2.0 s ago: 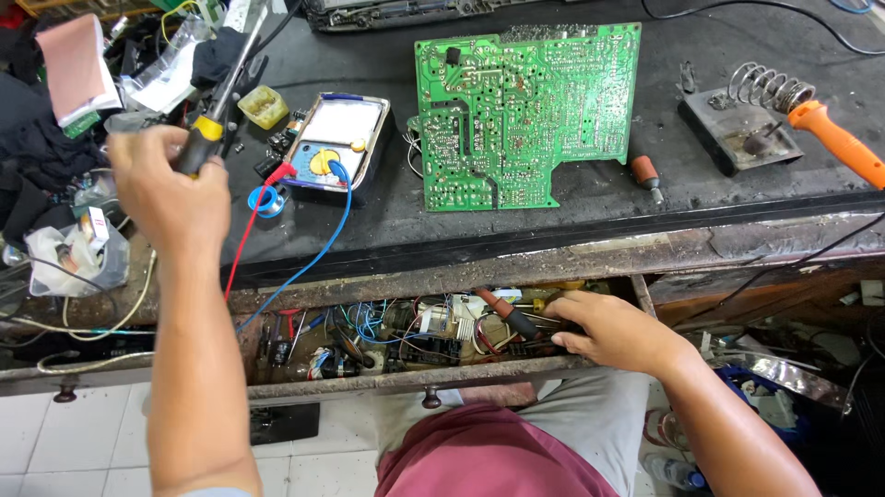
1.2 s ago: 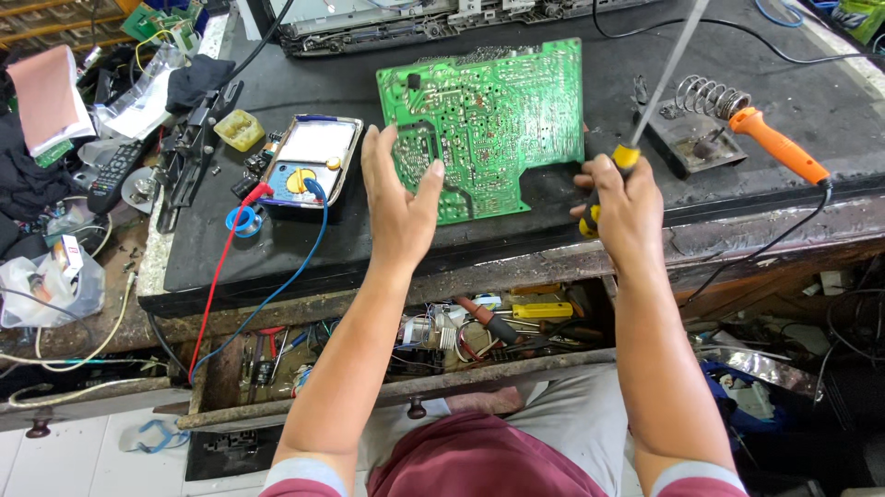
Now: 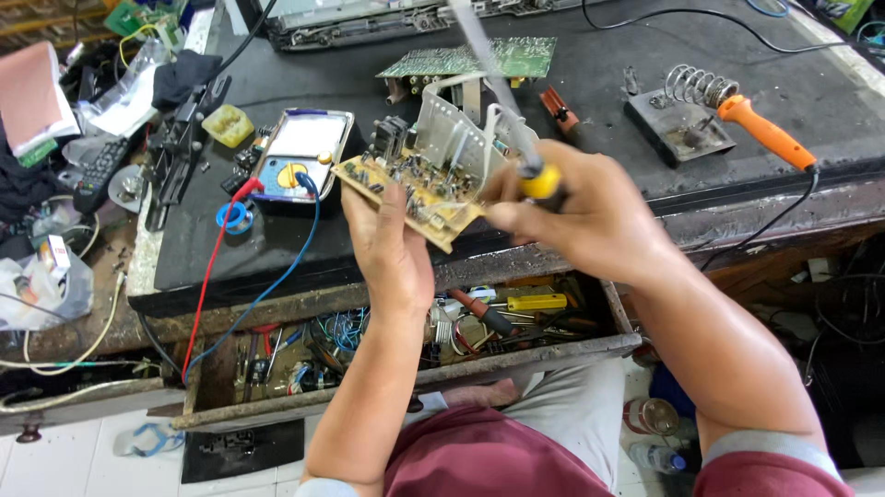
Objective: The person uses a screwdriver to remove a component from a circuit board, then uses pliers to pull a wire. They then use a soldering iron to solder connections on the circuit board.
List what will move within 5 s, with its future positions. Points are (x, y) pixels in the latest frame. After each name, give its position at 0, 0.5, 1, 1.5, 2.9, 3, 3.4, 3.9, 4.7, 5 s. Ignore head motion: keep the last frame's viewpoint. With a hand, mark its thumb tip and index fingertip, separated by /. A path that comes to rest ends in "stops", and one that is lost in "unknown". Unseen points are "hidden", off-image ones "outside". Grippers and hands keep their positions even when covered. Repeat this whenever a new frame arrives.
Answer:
yellow and black screwdriver: (539, 179) (589, 277) (601, 302) (597, 298) (604, 277) (602, 286) (610, 273) stops
yellow circuit board with green underside: (431, 173) (470, 188) (470, 187) (469, 188) (463, 183) stops
left hand: (392, 190)/(369, 157) (409, 210)/(365, 171) (519, 245)/(496, 208) (515, 237)/(494, 207) (518, 239)/(493, 198) (517, 240)/(493, 197) (507, 253)/(500, 183) (486, 209)/(500, 203) (487, 213)/(500, 215) (490, 214)/(502, 213)
right hand: (489, 217)/(509, 215) (593, 303)/(589, 269) (614, 337)/(617, 296) (611, 330)/(612, 291) (620, 301)/(617, 275) (626, 317)/(641, 276) (689, 300)/(660, 292) (653, 319)/(670, 293) (654, 316)/(669, 293) (667, 292)/(670, 283)

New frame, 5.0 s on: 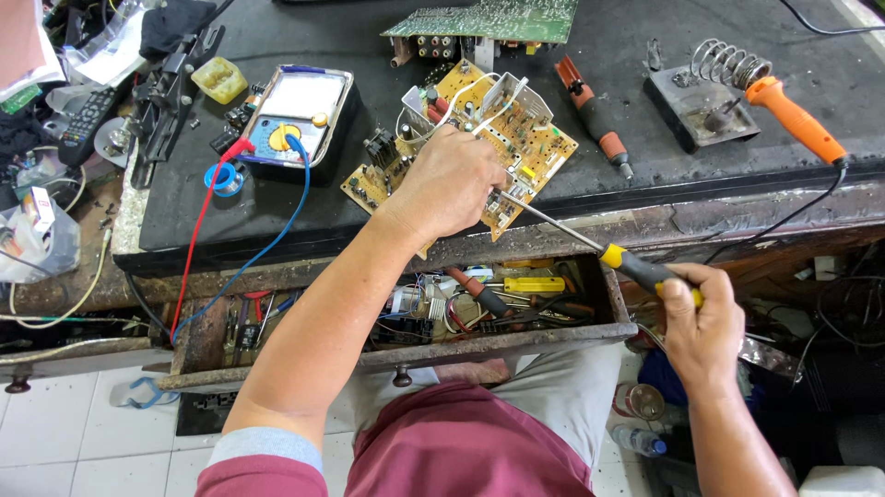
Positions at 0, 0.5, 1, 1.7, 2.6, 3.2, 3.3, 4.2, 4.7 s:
yellow and black screwdriver: (613, 255) (599, 270) (598, 271) (599, 273) (613, 260) (613, 259) (614, 259) (613, 259) (605, 267)
left hand: (493, 189)/(505, 189) (487, 184)/(500, 190) (493, 184)/(495, 194) (485, 187)/(488, 190) (481, 176)/(477, 193) (495, 171)/(492, 190) (493, 170)/(488, 192) (487, 170)/(497, 195) (478, 181)/(494, 201)
right hand: (671, 282)/(675, 273) (632, 324)/(650, 318) (628, 331)/(656, 286) (626, 322)/(652, 301) (665, 300)/(679, 273) (662, 322)/(694, 272) (666, 309)/(683, 273) (662, 295)/(681, 273) (643, 319)/(669, 292)

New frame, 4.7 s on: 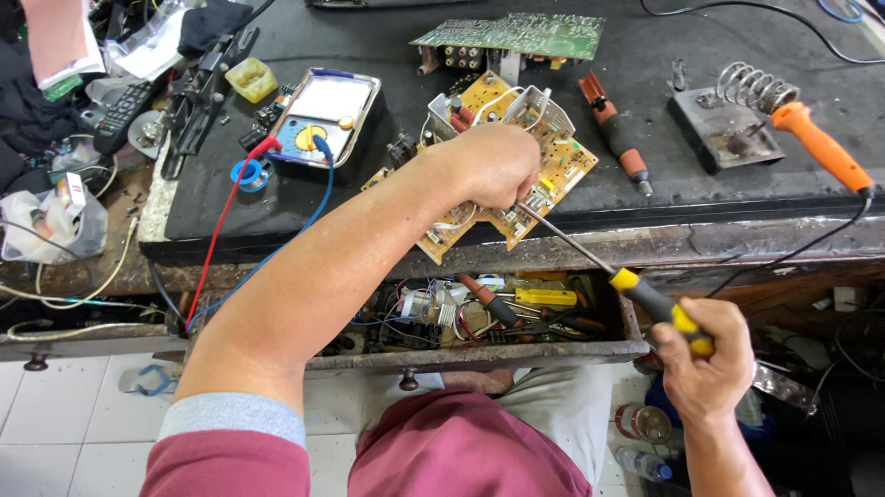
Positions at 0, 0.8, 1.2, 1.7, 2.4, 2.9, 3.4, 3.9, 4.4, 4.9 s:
left hand: (500, 188)/(514, 209) (497, 192)/(516, 205) (501, 194)/(519, 207) (500, 192)/(514, 203) (495, 178)/(487, 189) (487, 181)/(491, 193) stops
right hand: (660, 335)/(688, 310) (693, 316)/(694, 294) (660, 338)/(689, 316) (704, 323)/(695, 291) (680, 320)/(699, 292) (677, 320)/(689, 298) (688, 307)/(678, 296) (658, 322)/(685, 303) (664, 324)/(692, 298) (668, 312)/(681, 293)

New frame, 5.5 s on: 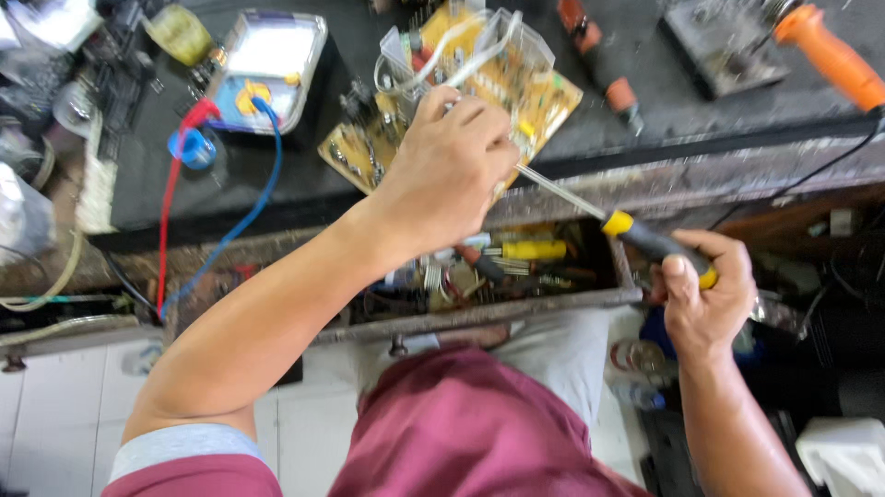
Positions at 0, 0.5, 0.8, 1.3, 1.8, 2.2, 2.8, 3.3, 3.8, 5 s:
dark green-handled pliers: hidden (537, 276) (537, 276) (495, 252) (416, 207) (416, 53) (468, 70) (473, 78) (469, 78) (464, 82)
left hand: (492, 161)/(499, 171) (415, 286)/(441, 287) (517, 292)/(531, 265) (513, 263)/(520, 277) (429, 200)/(473, 220) (436, 49)/(471, 40) (486, 59)/(517, 36) (495, 57)/(512, 43) (479, 39)/(516, 68) (470, 45)/(510, 70)
right hand: (672, 261)/(684, 238) (671, 274)/(701, 253) (673, 270)/(694, 253) (667, 284)/(695, 252) (672, 270)/(692, 245) (674, 269)/(695, 244) (671, 266)/(687, 245) (681, 276)/(695, 248) (667, 270)/(678, 250) (676, 275)/(694, 248)

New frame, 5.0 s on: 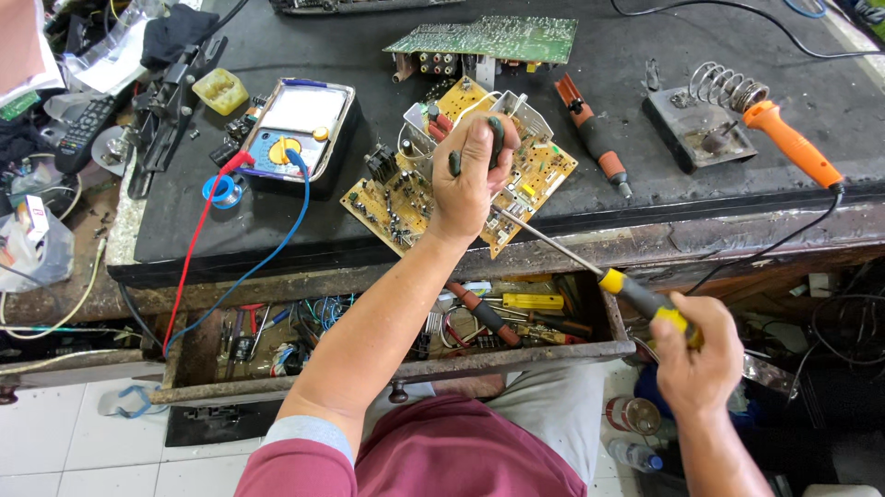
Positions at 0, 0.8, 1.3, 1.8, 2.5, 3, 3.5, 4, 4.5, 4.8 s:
yellow and black screwdriver: (611, 282) (611, 285) (614, 279) (612, 283) (613, 282) (616, 280) (650, 281) (712, 240) (733, 238) (757, 247)
dark green-handled pliers: (478, 155) (479, 160) (476, 165) (474, 167) (473, 165) (473, 167) (466, 156) (458, 144) (560, 127) (615, 61)
left hand: (485, 127)/(516, 146) (486, 136)/(519, 154) (483, 142)/(515, 160) (480, 144)/(513, 160) (478, 143)/(512, 162) (479, 143)/(514, 160) (473, 130)/(506, 146) (463, 120)/(498, 132) (582, 98)/(594, 136) (650, 47)/(636, 52)
right hand: (662, 328)/(678, 304) (645, 334)/(669, 328) (682, 323)/(682, 297) (652, 335)/(693, 298) (669, 327)/(688, 297) (691, 320)/(689, 289) (704, 320)/(737, 305) (763, 279)/(793, 274) (782, 277)/(812, 276) (802, 292)/(834, 291)

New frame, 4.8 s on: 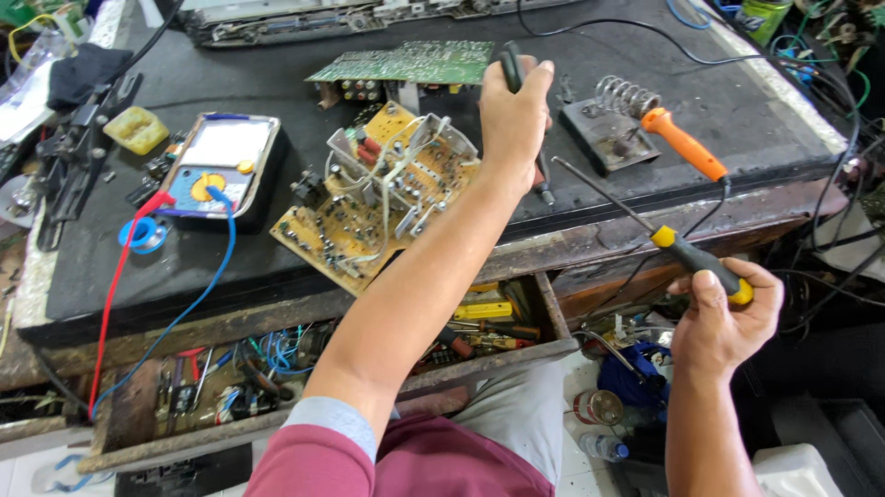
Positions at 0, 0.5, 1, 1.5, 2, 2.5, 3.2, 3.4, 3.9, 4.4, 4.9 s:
yellow and black screwdriver: (664, 237) (675, 241) (672, 234) (672, 230) (595, 155) (562, 150) stops
dark green-handled pliers: (517, 80) (526, 107) (532, 127) (532, 127) (532, 127) (532, 127) (532, 127) (532, 127) (524, 116) (541, 108) (499, 176)
red and black desoldering pump: (539, 173) (539, 173) (539, 173) (539, 173) (539, 173) (501, 155) (440, 161) stops
left hand: (545, 66)/(535, 71) (565, 79)/(500, 64) (542, 148)/(551, 165) (530, 150)/(543, 168) (525, 189)/(530, 182) (416, 284)/(420, 279) (413, 249)/(409, 234) (421, 253)/(412, 226) (420, 266)/(417, 229) (443, 266)/(419, 230) (441, 265)/(421, 227)
right hand: (706, 274)/(732, 270) (708, 279)/(731, 277) (706, 271)/(729, 269) (706, 265)/(731, 267) (599, 191)/(625, 180) (547, 206)/(557, 196) (450, 234)/(451, 224) (422, 227)/(431, 217) (510, 137)/(536, 123) (541, 112)/(536, 114) (468, 156)/(479, 143)

